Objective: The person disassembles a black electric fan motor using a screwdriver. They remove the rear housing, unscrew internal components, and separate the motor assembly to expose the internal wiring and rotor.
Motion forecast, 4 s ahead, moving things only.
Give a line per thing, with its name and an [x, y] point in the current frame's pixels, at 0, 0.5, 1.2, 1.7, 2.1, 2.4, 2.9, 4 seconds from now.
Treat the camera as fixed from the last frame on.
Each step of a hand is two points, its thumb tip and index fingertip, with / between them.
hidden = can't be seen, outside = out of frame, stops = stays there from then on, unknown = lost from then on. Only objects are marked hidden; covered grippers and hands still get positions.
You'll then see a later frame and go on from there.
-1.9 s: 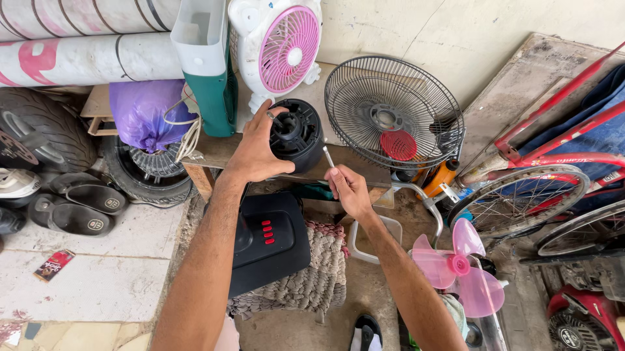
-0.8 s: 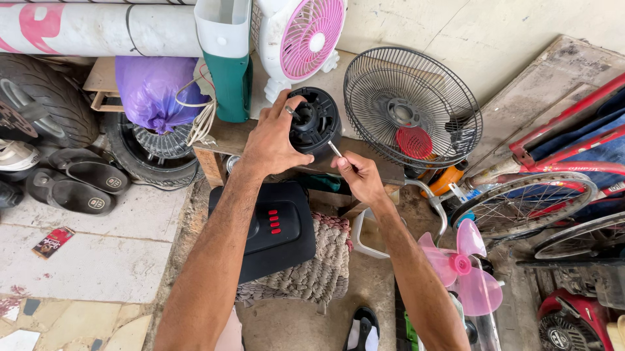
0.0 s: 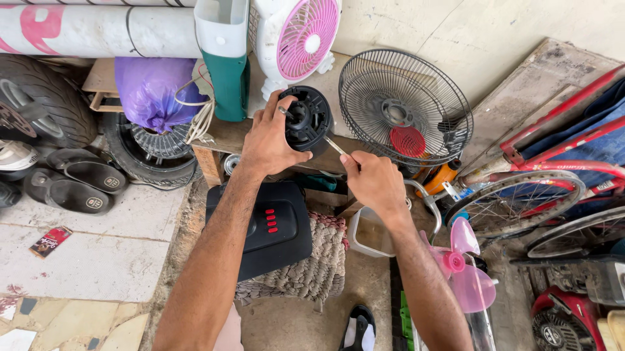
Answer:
screwdriver with patterned handle: [356, 164] [331, 170] [341, 166] [352, 172] [353, 169] [354, 166] [370, 165] [346, 153]
right hand: [344, 156]/[353, 168] [323, 160]/[317, 168] [329, 159]/[333, 166] [332, 158]/[346, 170] [336, 159]/[348, 172] [336, 161]/[344, 172] [352, 157]/[362, 169] [331, 149]/[333, 161]

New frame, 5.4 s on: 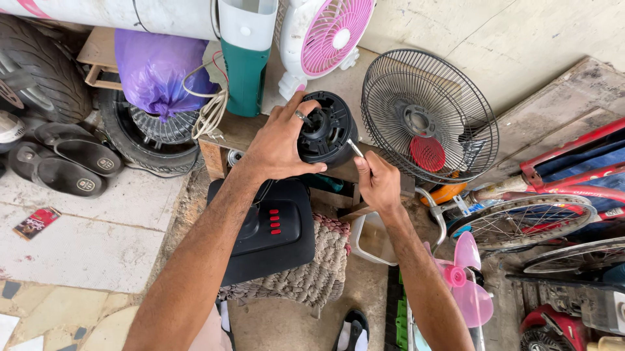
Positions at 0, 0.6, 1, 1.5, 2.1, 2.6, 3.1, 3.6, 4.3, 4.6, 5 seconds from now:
black fan motor housing: [326, 129] [328, 129] [330, 130] [330, 129] [335, 133] [336, 136] [332, 136] [330, 136] [328, 135] [328, 136] [321, 135]
screwdriver with patterned handle: [369, 166] [359, 179] [372, 172] [377, 170] [391, 178] [377, 175] [383, 181] [384, 169] [368, 155] stops
left hand: [319, 172]/[317, 103] [324, 170]/[320, 101] [322, 172]/[319, 103] [322, 172]/[317, 104] [327, 174]/[321, 106] [331, 180]/[327, 111] [334, 179]/[319, 108] [334, 177]/[318, 108] [329, 179]/[317, 109] [328, 179]/[306, 97] [340, 135]/[276, 104]
right hand: [357, 157]/[370, 169] [346, 170]/[358, 179] [357, 164]/[370, 174] [361, 162]/[374, 172] [368, 168]/[385, 178] [352, 163]/[371, 172] [358, 170]/[369, 186] [357, 177]/[370, 176] [344, 146]/[353, 114] [344, 145]/[354, 116] [347, 140]/[352, 114]

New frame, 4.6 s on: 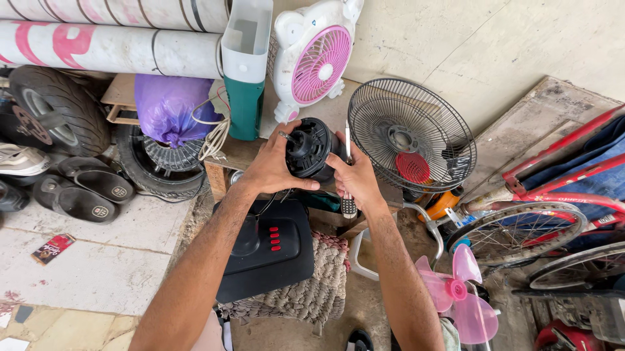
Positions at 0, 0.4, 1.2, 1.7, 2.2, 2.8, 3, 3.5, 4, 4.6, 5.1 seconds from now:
black fan motor housing: [314, 150] [308, 150] [312, 156] [313, 156] [310, 162] [310, 160] [309, 159] [308, 159] [305, 164] [315, 168] [315, 169]
screwdriver with patterned handle: [349, 168] [346, 165] [347, 187] [342, 190] [351, 175] [355, 170] [349, 172] [382, 148] [378, 147] [356, 205] [353, 200]
left hand: [316, 187]/[294, 119] [321, 147]/[269, 126] [314, 162]/[280, 133] [320, 174]/[295, 126] [312, 179]/[290, 132] [313, 181]/[291, 131] [314, 181]/[289, 131] [316, 184]/[289, 134] [314, 189]/[289, 140] [326, 198]/[312, 152] [321, 205]/[315, 154]
right hand: [327, 157]/[337, 134] [330, 152]/[335, 132] [330, 169]/[341, 148] [330, 174]/[337, 149] [341, 165]/[334, 159] [338, 162]/[337, 157] [334, 159]/[331, 160] [352, 150]/[356, 155] [358, 155]/[364, 160] [349, 162]/[338, 167] [348, 168]/[349, 155]

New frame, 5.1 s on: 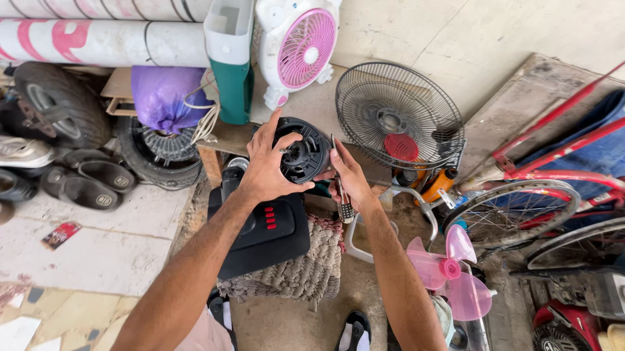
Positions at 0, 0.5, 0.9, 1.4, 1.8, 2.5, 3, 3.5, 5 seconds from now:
black fan motor housing: [303, 152] [298, 137] [296, 131] [290, 135] [285, 138] [288, 137] stops
screwdriver with patterned handle: [341, 182] [333, 174] [333, 174] [336, 149] [339, 152] [344, 149] [338, 159] [326, 165] [361, 143]
left hand: [309, 187]/[301, 136] [305, 176]/[286, 112] [315, 159]/[273, 107] [308, 161]/[264, 121] [302, 161]/[264, 121] [302, 162]/[267, 122] [301, 156]/[262, 120] [302, 155]/[264, 120] [307, 154]/[268, 120]
right hand: [334, 150]/[337, 139] [329, 143]/[335, 133] [327, 141]/[332, 131] [325, 140]/[319, 145] [318, 147]/[321, 141] [321, 148]/[324, 141] [316, 156]/[317, 149] [310, 154]/[313, 148] [325, 144]/[335, 148]

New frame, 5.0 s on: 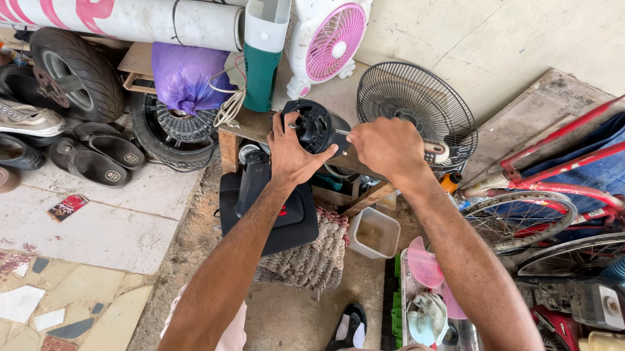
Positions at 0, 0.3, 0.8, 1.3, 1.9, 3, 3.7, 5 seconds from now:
black fan motor housing: [318, 129] [319, 130] [324, 131] [327, 133] [329, 134] [329, 135] [332, 134] [329, 152]
screwdriver with patterned handle: [389, 142] [367, 149] [389, 142] [378, 169] [370, 163] [361, 163] [363, 160] [363, 173]
left hand: [334, 149]/[299, 113] [333, 151]/[300, 114] [337, 157]/[313, 115] [339, 158]/[315, 116] [340, 158]/[316, 118] [345, 164]/[314, 116] [344, 167]/[319, 112] [316, 125]/[321, 124]
right hand: [354, 140]/[362, 145] [347, 142]/[346, 141] [362, 145]/[360, 143] [359, 161]/[358, 157] [355, 153]/[355, 149] [347, 146]/[356, 131] [349, 146]/[352, 135] [354, 166]/[357, 148]

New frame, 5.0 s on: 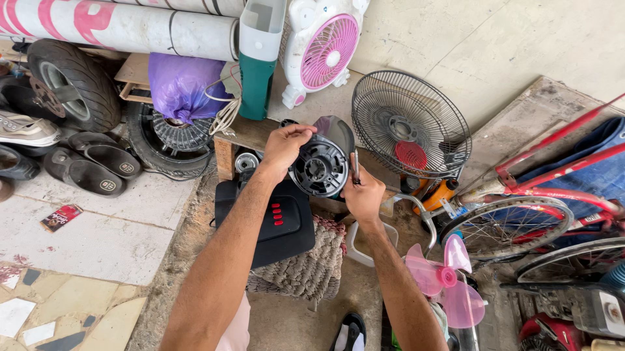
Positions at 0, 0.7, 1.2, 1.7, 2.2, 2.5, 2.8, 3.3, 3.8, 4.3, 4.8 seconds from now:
screwdriver with patterned handle: [357, 178] [361, 184] [359, 187] [368, 181] [365, 146] [364, 120] [360, 125] [358, 131] [358, 127] [360, 123] [365, 168]
left hand: [310, 132]/[316, 131] [316, 145]/[317, 141] [315, 151]/[313, 143] [313, 150]/[312, 142] [311, 148]/[309, 138] [316, 151]/[313, 142] [315, 152]/[314, 145] [316, 153]/[314, 146] [316, 154]/[315, 146] [314, 153]/[313, 145] [317, 152]/[310, 148]
right hand: [349, 172]/[351, 154] [350, 177]/[356, 162] [346, 178]/[354, 161] [349, 172]/[353, 159] [338, 147]/[344, 151] [341, 140]/[345, 144] [338, 144]/[343, 147] [337, 149]/[344, 151] [333, 149]/[346, 150] [329, 146]/[347, 145] [337, 174]/[353, 168]

